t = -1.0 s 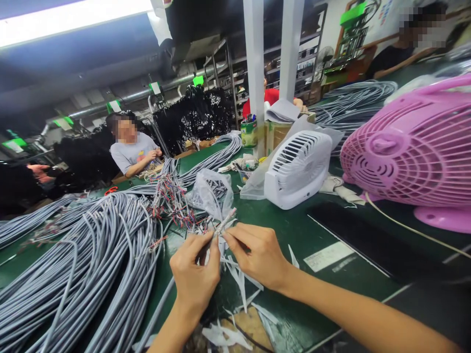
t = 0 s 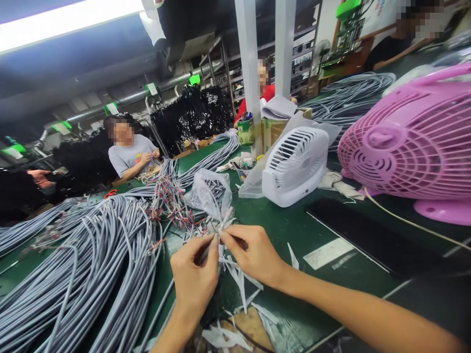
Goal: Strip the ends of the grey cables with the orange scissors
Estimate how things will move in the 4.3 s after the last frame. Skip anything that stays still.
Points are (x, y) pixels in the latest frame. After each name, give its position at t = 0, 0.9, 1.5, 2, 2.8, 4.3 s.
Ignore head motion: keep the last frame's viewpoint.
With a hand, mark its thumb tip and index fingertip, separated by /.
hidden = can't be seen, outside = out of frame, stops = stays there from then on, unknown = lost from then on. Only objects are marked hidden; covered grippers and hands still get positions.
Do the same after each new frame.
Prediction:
right hand: (221, 232)/(228, 252) (222, 231)/(222, 241) (221, 231)/(230, 250) (219, 231)/(223, 248) (224, 232)/(224, 240) (221, 236)/(220, 248)

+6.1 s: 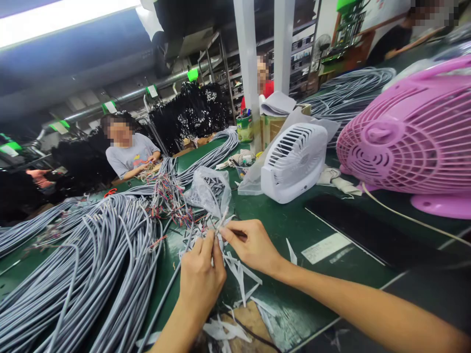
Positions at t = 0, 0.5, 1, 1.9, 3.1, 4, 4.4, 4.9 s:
left hand: (216, 243)/(220, 233) (212, 240)/(215, 231) (212, 239)/(211, 225) (212, 240)/(216, 236) (215, 240)/(220, 235) (207, 231)/(214, 238) unknown
right hand: (220, 227)/(233, 250) (219, 229)/(224, 247) (223, 230)/(225, 245) (221, 250)/(224, 267) (223, 231)/(224, 246) (227, 244)/(225, 258) (224, 231)/(225, 244) (225, 231)/(227, 246)

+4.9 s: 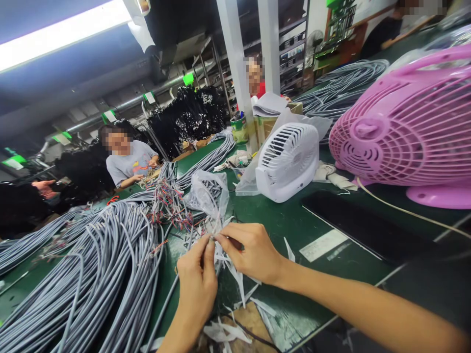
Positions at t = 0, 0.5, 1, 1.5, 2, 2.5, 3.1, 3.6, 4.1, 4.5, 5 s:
grey cable: (212, 236) (211, 235) (201, 232) (203, 238) (191, 233) (205, 238) (210, 238) (208, 239) (210, 245) (209, 241) (198, 233)
thin dark pick tool: (233, 241) (236, 237) (240, 233) (244, 228) (237, 222) hidden hidden hidden hidden (234, 255) (239, 229)
left hand: (211, 243)/(217, 237) (210, 245)/(215, 234) (202, 232)/(210, 237) (210, 242)/(209, 238) (197, 239)/(196, 234) (204, 246)/(206, 239) (212, 243)/(214, 240) (211, 243)/(215, 243) (207, 246)/(212, 245) (205, 245)/(209, 241) (200, 237)/(203, 232)
right hand: (219, 234)/(222, 248) (218, 236)/(220, 249) (216, 241)/(221, 255) (220, 227)/(219, 236) (225, 222)/(225, 232) (217, 236)/(217, 245) (221, 228)/(220, 239) (216, 239)/(216, 249) (216, 248)/(215, 252) (213, 246)/(213, 253) (222, 228)/(221, 241)

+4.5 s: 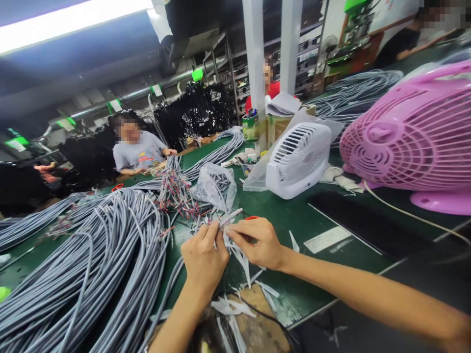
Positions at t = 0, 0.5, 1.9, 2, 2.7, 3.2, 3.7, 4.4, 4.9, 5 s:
grey cable: (222, 225) (208, 219) (217, 223) (218, 223) (225, 228) (220, 225) (224, 225) (226, 232) (222, 224) (223, 224)
thin dark pick tool: (247, 237) (253, 213) (245, 222) (246, 221) (245, 228) (248, 220) (244, 219) (248, 209) hidden hidden
left hand: (217, 228)/(220, 226) (211, 222)/(213, 218) (223, 224)/(222, 233) (224, 225)/(224, 231) (232, 227)/(228, 243) (225, 222)/(220, 237) (230, 226)/(225, 238) (227, 235)/(220, 256) (226, 226)/(216, 220) (229, 227)/(219, 224)
right hand: (227, 227)/(225, 235) (238, 211)/(235, 223) (231, 215)/(229, 222) (231, 216)/(230, 223) (232, 225)/(233, 235) (225, 228)/(227, 219) (229, 224)/(222, 214) (233, 212)/(231, 209) (232, 220)/(225, 211) (230, 221)/(226, 209)

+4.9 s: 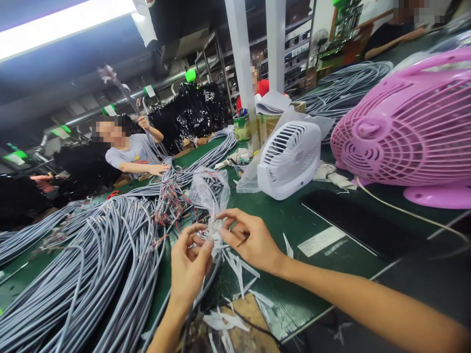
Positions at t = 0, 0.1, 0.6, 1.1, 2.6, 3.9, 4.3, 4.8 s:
grey cable: (210, 234) (212, 234) (212, 236) (213, 242) (213, 242) (210, 241) (213, 246) (218, 235)
thin dark pick tool: hidden hidden hidden hidden hidden (232, 235) (237, 247) (240, 241)
left hand: (214, 236)/(205, 229) (216, 238)/(208, 233) (216, 238)/(210, 232) (214, 243)/(213, 253) (216, 240)/(213, 261) (224, 244)/(217, 258) (231, 255)/(216, 269) (221, 239)/(221, 244)
right hand: (220, 230)/(214, 221) (218, 231)/(214, 218) (220, 230)/(218, 219) (223, 226)/(221, 213) (217, 240)/(216, 223) (218, 233)/(220, 226) (221, 236)/(222, 231) (224, 234)/(227, 230)

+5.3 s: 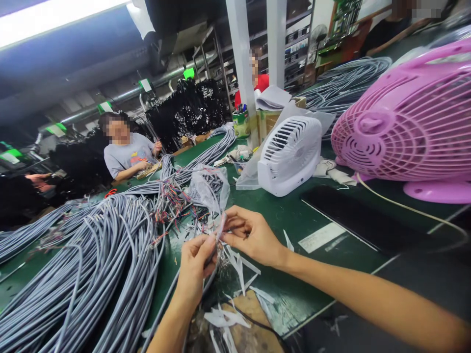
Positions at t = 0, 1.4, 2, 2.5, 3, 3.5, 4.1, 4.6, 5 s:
grey cable: (217, 237) (211, 234) (220, 235) (214, 234) (214, 242) (204, 230) (210, 232) stops
thin dark pick tool: (239, 232) (242, 237) hidden hidden (248, 250) hidden hidden hidden hidden
left hand: (217, 235)/(216, 256) (211, 236)/(212, 236) (223, 237)/(222, 241) (218, 235)/(217, 251) (210, 242)/(216, 242) (204, 235)/(207, 229) (209, 238)/(213, 232) (210, 239)/(213, 230) (211, 240)/(215, 234)
right hand: (217, 238)/(221, 226) (219, 230)/(216, 226) (219, 223)/(218, 222) (217, 230)/(210, 223) (234, 241)/(222, 256) (218, 226)/(221, 224) (219, 228)/(223, 232) (218, 228)/(222, 232) (216, 231)/(220, 240)

